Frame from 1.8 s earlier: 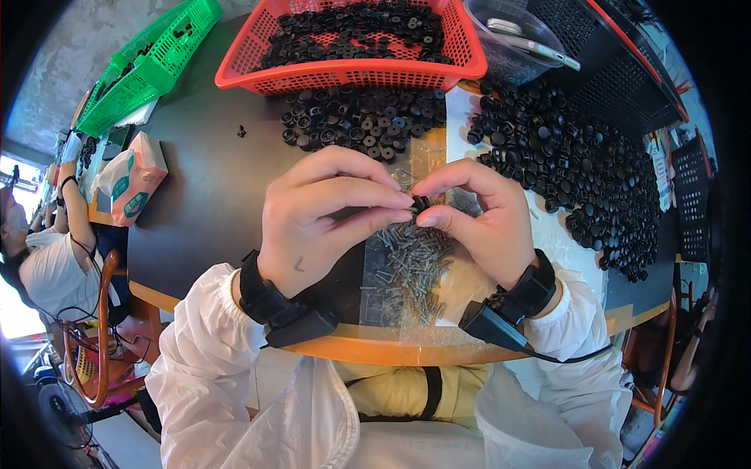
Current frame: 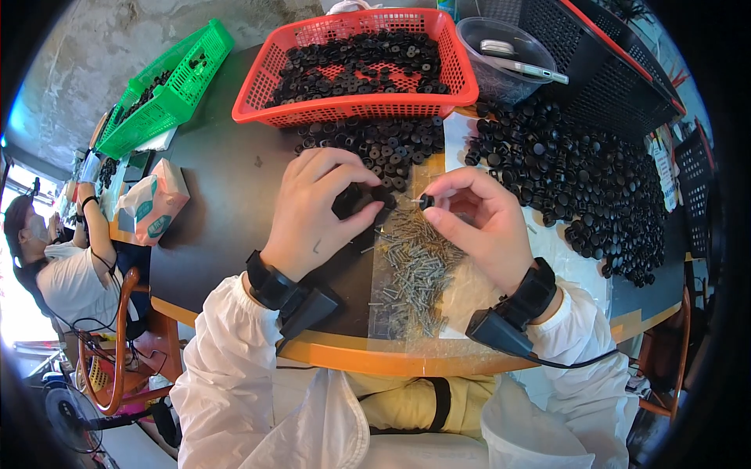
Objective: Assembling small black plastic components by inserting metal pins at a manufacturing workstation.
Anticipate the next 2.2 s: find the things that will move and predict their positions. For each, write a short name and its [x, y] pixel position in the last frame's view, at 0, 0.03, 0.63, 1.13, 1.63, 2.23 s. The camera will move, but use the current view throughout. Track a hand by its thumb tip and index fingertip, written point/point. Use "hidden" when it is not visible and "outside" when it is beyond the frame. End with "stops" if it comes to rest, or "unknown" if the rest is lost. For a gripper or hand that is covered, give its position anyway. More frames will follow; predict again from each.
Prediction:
small black plastic ring piece: [381, 195] [383, 196] [398, 209] [403, 211] [405, 209] [410, 214]
left hand: [368, 205]/[372, 180] [372, 207]/[377, 181] [390, 226]/[388, 193] [392, 231]/[390, 193] [393, 229]/[391, 193] [401, 235]/[396, 199]

